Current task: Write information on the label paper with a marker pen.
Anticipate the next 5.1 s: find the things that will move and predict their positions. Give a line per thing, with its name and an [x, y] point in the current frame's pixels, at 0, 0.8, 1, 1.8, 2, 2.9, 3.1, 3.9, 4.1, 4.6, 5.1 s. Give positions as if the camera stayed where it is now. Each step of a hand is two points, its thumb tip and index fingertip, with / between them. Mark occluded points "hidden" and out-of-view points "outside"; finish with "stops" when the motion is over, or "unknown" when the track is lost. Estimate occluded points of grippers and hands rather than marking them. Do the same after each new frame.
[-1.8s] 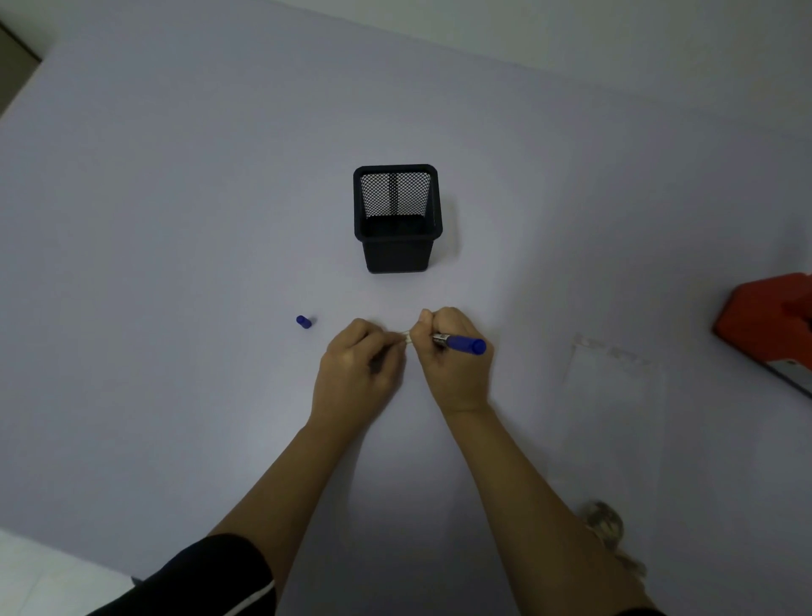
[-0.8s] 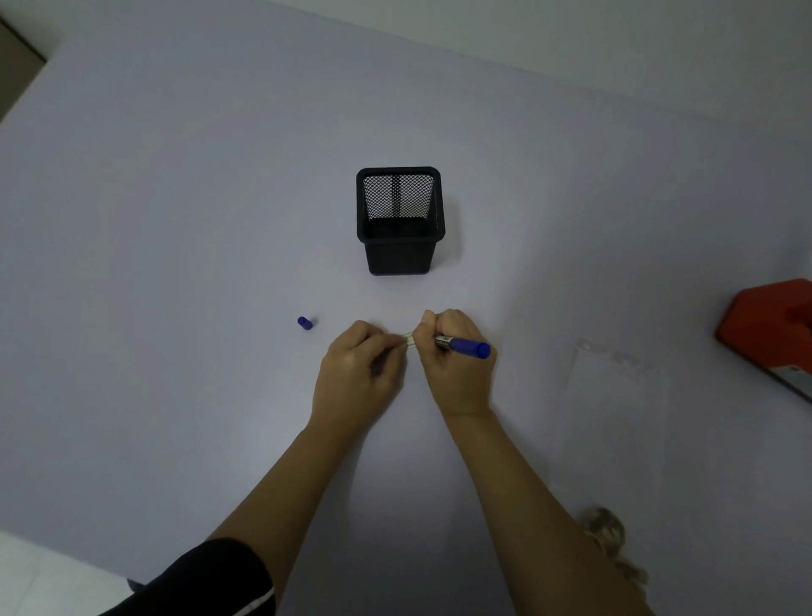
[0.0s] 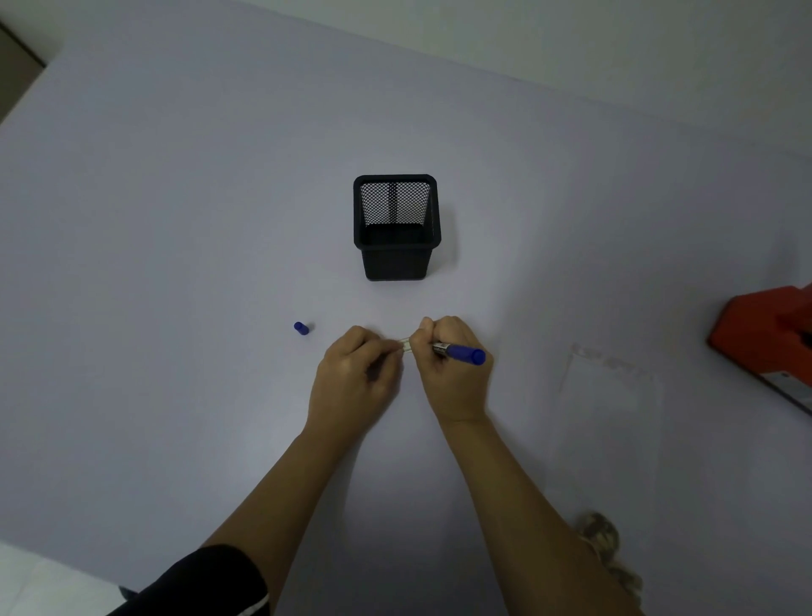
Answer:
blue marker pen: [447, 349] [449, 346] [448, 346] [448, 346] [446, 348] [444, 345] [445, 345] [498, 330] [555, 341] [551, 367] [534, 366]
small blue pen cap: [301, 328] [301, 328] [301, 328] [301, 328] [301, 328] [301, 328] [301, 328] [301, 328] [301, 328] [301, 328] [349, 316]
left hand: [399, 348]/[396, 348] [399, 349]/[395, 346] [398, 348]/[396, 346] [399, 348]/[396, 348] [398, 348]/[395, 348] [398, 347]/[393, 347] [398, 347]/[393, 347] [397, 347]/[397, 342] [397, 346]/[398, 339] [383, 339]/[385, 334] [337, 339]/[339, 328]
right hand: [429, 320]/[432, 349] [432, 317]/[434, 349] [431, 316]/[435, 348] [431, 318]/[433, 349] [429, 319]/[433, 351] [426, 318]/[431, 349] [429, 317]/[433, 349] [466, 301]/[456, 330] [531, 307]/[509, 330] [544, 339]/[512, 345] [514, 346]/[502, 353]

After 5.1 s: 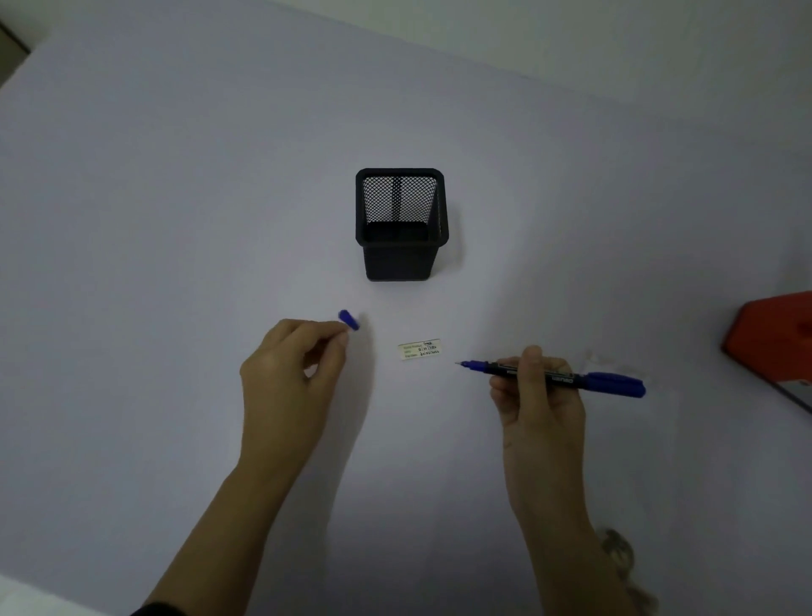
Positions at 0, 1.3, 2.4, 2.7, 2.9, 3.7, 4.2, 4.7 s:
blue marker pen: [551, 376] [614, 400] [567, 374] [557, 365] [548, 359] [633, 247] [400, 163] [410, 200]
small blue pen cap: [349, 320] [494, 350] [421, 335] [441, 347] [443, 344] [519, 224] [333, 207] hidden
left hand: [337, 345]/[339, 332] [475, 343]/[491, 333] [406, 327]/[428, 324] [424, 337]/[439, 327] [426, 336]/[444, 325] [397, 300]/[370, 234] [383, 305]/[362, 239] [376, 306]/[362, 240]
right hand: [530, 355]/[516, 361] [635, 397]/[618, 383] [587, 372]/[556, 356] [582, 363]/[545, 348] [564, 356]/[535, 344] [717, 220]/[649, 229] [417, 134]/[431, 104] [428, 166]/[428, 125]

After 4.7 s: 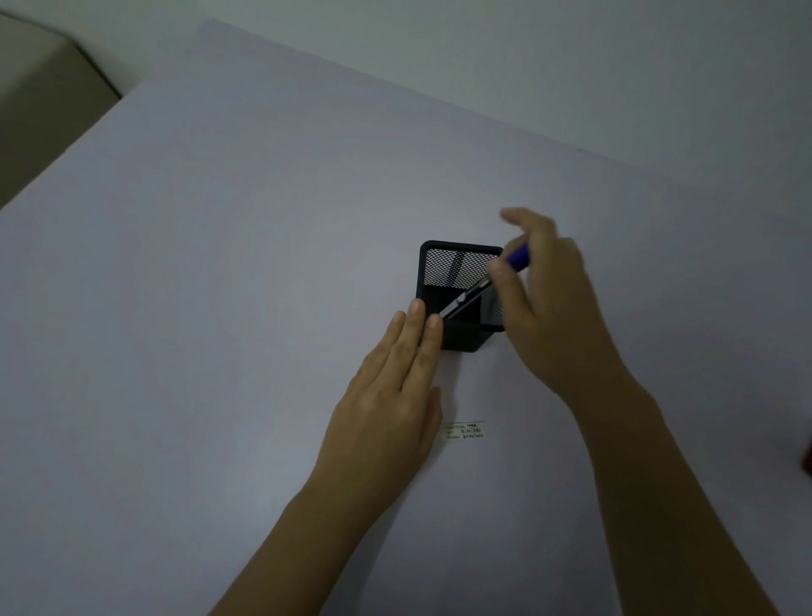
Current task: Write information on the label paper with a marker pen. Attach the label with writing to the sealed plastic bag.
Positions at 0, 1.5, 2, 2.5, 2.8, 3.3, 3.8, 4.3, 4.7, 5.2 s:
small written label: [464, 431] [461, 432] [462, 431] [459, 437] [454, 434] [452, 437] [435, 424] [438, 417] [413, 423] [710, 599]
left hand: [427, 388]/[421, 319] [445, 430]/[447, 401] [448, 433]/[446, 414] [432, 418]/[447, 428] [426, 417]/[442, 428] [427, 422]/[439, 433] [405, 411]/[419, 422] [398, 407]/[414, 411] [385, 419]/[397, 424] [679, 575]/[682, 573]
right hand: [501, 256]/[503, 213] [476, 429]/[473, 414] [475, 432]/[471, 413] [465, 451]/[460, 422] [460, 450]/[458, 418] [458, 448]/[452, 426] [459, 446]/[458, 424] [448, 443]/[445, 434] [473, 424]/[478, 402] outside/[762, 606]

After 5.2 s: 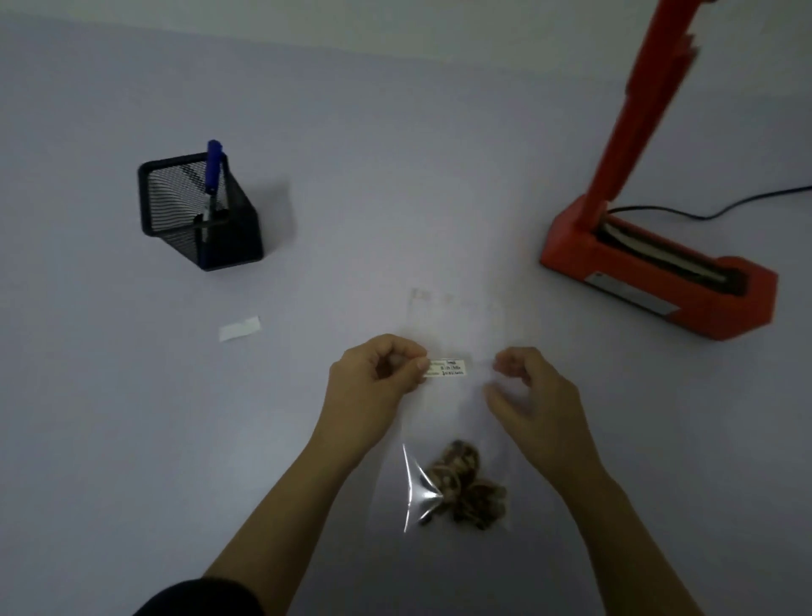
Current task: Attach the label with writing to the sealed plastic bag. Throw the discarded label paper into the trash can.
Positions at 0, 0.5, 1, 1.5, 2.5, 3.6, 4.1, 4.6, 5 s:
small written label: [444, 368] [464, 375] [461, 373] [459, 374] [459, 373] [463, 375] [430, 290] [419, 124] [416, 110]
clear plastic bag of dried food: [452, 413] [452, 413] [452, 413] [452, 413] [452, 413] [452, 413] [431, 330] [417, 155] [417, 142]
left hand: [422, 362]/[424, 359] [445, 363]/[447, 361] [446, 362]/[445, 359] [442, 379]/[437, 364] [455, 403]/[434, 361] [422, 442]/[390, 399] [391, 358]/[359, 320] [381, 170]/[359, 157] [386, 149]/[362, 140]
right hand: [486, 388]/[495, 363] [483, 394]/[498, 367] [485, 398]/[483, 362] [484, 397]/[479, 364] [484, 398]/[483, 359] [494, 482]/[539, 434] [438, 393]/[476, 342] [421, 194]/[456, 162] [422, 174]/[457, 149]

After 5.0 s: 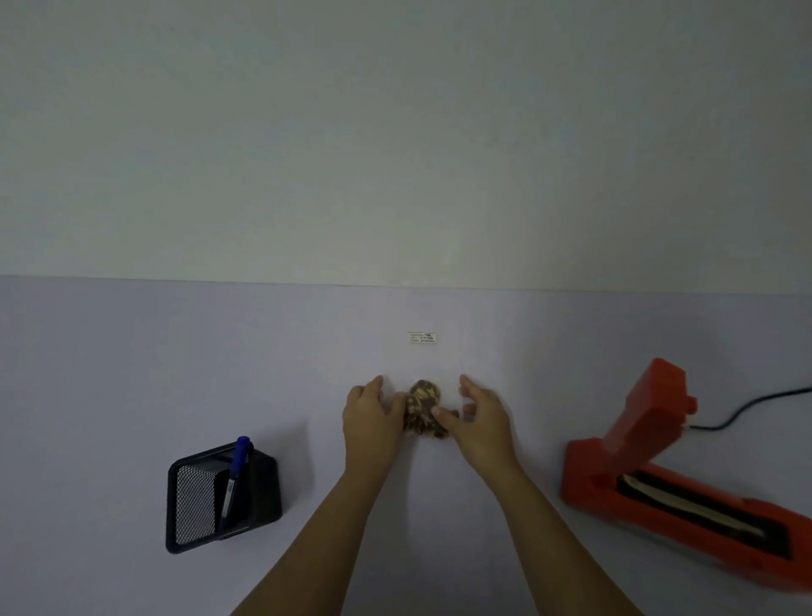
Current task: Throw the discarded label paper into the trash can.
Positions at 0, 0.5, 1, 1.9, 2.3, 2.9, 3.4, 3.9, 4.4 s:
blue marker pen: [233, 479] [284, 405] [332, 338] [354, 277] stops
black mesh pen holder: [225, 497] [225, 497] [326, 358] [347, 289] stops
left hand: [398, 390]/[375, 374] [296, 453]/[234, 403] [352, 353]/[289, 309] [317, 511]/[313, 474] outside/[257, 600] outside outside outside outside
right hand: [434, 410]/[464, 375] [399, 507]/[409, 474] [386, 525]/[407, 471] [391, 527]/[412, 473] [387, 528]/[409, 472] outside outside outside outside

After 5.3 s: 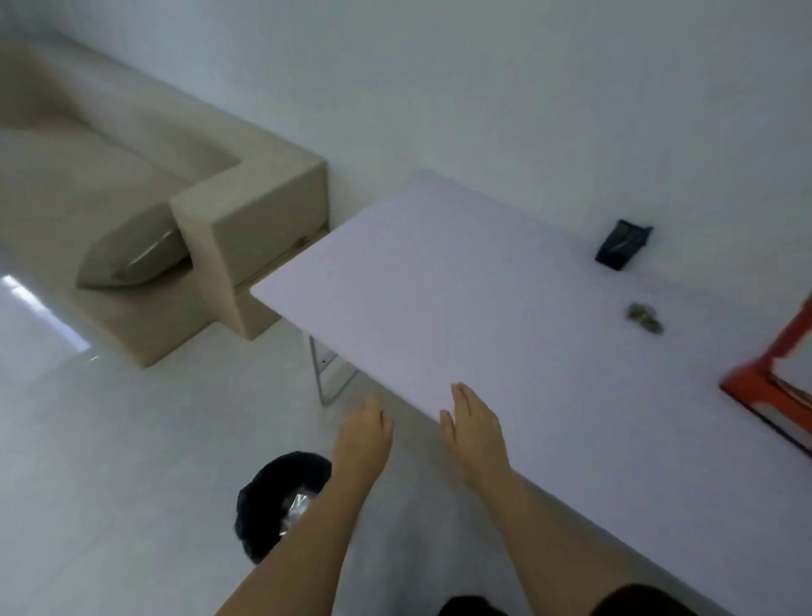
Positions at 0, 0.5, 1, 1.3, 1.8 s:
red heat sealer: [774, 396] [774, 396] [774, 396] [804, 408] [794, 357]
left hand: [390, 406]/[385, 388] [710, 375]/[693, 349] [782, 368]/[753, 335] [799, 372]/[798, 348] [766, 341]/[783, 312]
right hand: [454, 406]/[465, 388] [799, 433]/outside outside outside outside

